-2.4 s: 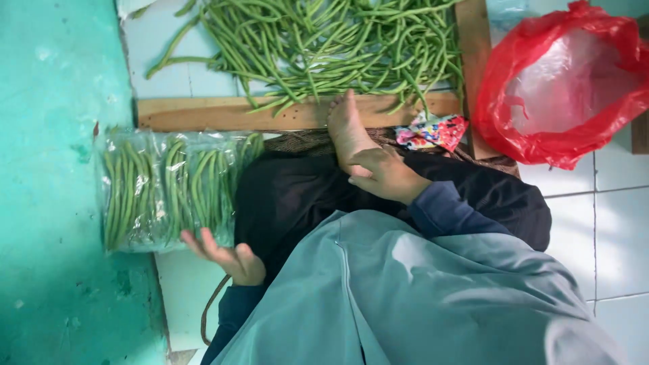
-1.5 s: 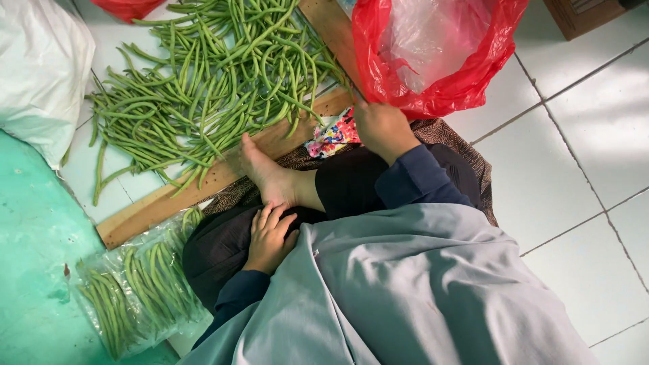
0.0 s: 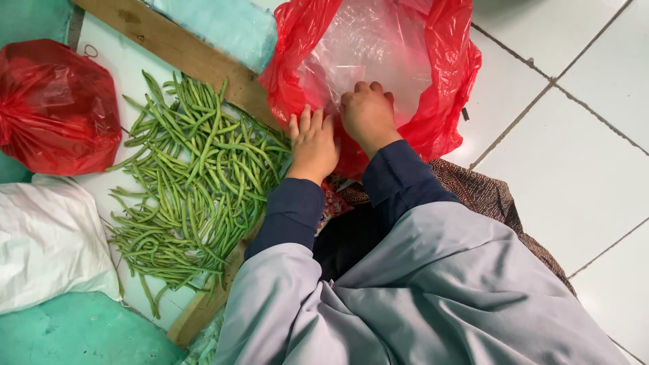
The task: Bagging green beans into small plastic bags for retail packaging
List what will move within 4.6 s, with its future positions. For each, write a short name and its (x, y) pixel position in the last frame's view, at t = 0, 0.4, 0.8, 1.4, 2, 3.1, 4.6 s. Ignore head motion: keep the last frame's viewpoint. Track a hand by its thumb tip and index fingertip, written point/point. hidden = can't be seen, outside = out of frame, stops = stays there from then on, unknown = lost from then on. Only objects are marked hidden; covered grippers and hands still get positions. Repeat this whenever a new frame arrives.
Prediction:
small clear plastic bag: (347, 81) (340, 74) (291, 167) (278, 317) (266, 327) (201, 289) (202, 230)
left hand: (335, 142)/(331, 122) (327, 162)/(320, 146) (313, 252)/(309, 239) (302, 312)/(269, 295) (276, 335)/(278, 331) (182, 342)/(188, 335) (184, 260)/(189, 264)
right hand: (344, 107)/(348, 103) (334, 83)/(333, 80) (287, 199)/(285, 192) (284, 337)/(287, 336) (328, 264)/(330, 250) (249, 227)/(251, 222) (212, 178)/(222, 184)

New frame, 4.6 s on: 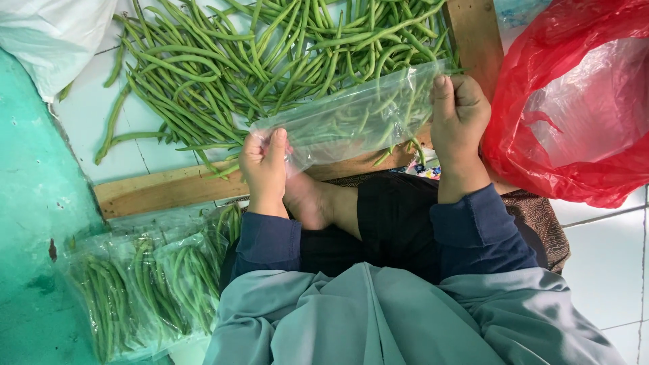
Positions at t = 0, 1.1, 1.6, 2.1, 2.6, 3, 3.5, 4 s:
small clear plastic bag: (353, 117) (343, 118) (329, 83) (314, 118) (290, 116) (294, 116) (301, 118) (295, 119)
left hand: (283, 130)/(283, 139) (263, 130)/(271, 142) (289, 166)/(282, 107) (303, 126)/(311, 117) (293, 126)/(295, 125) (297, 126)/(298, 125) (310, 130)/(298, 117) (306, 132)/(277, 110)
right hand: (444, 76)/(435, 91) (425, 85)/(435, 92) (421, 90)/(415, 100) (369, 135)/(372, 140) (404, 108)/(391, 104) (370, 121)/(375, 120) (368, 123)/(371, 121) (376, 116)/(389, 112)

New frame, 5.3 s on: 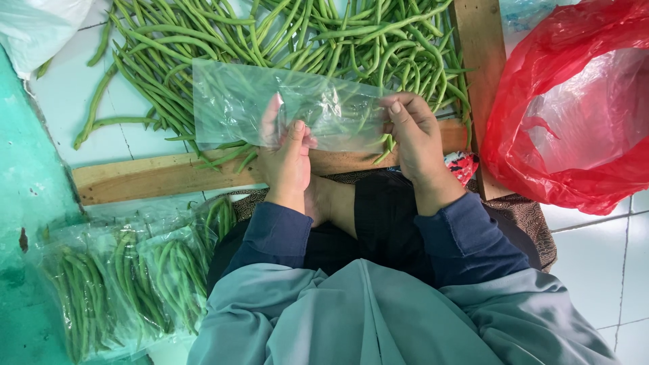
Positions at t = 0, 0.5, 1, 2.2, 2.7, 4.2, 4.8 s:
small clear plastic bag: (291, 106) (300, 101) (320, 94) (94, 92) (52, 129) (65, 140) (70, 141)
left hand: (299, 122)/(274, 98) (280, 117)/(277, 96) (316, 132)/(302, 115) (106, 183)/(99, 188) (80, 188)/(81, 193) (93, 174)/(90, 179) (93, 171)/(90, 175)
right hand: (392, 102)/(385, 99) (373, 104)/(365, 115) (392, 127)/(359, 103) (210, 205)/(170, 142) (207, 82)/(199, 20) (295, 88)/(292, 66) (210, 60)/(207, 16)

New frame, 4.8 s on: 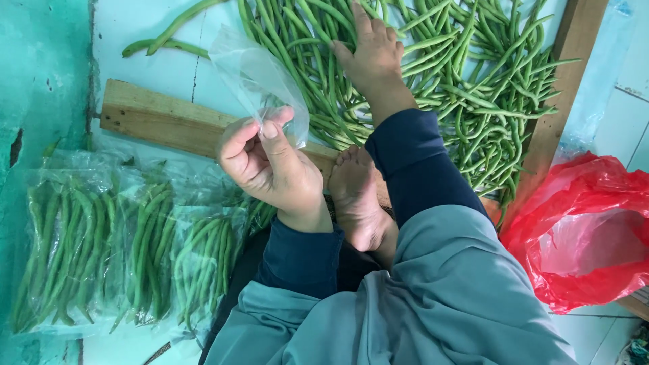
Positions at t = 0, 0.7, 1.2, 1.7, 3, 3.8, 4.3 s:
small clear plastic bag: (262, 83) (276, 84) (303, 77) (366, 90) (382, 84) (403, 102) (440, 126)
handful of green beans: hidden (351, 33) (438, 24) hidden hidden hidden hidden
single green bean: hidden hidden hidden hidden (493, 180) (477, 190) (469, 193)
left hand: (267, 128)/(255, 130) (282, 122)/(271, 121) (305, 114)/(295, 110) (378, 117)/(377, 114) (397, 123)/(404, 122) (412, 139)/(415, 141) (437, 169)/(443, 171)
right hand: (335, 43)/(358, 2) (330, 65)/(347, 19) (433, 61)/(457, 28) (474, 190)/(487, 181) (489, 190)/(500, 185) (517, 224)/(526, 216) (482, 217)/(483, 210)

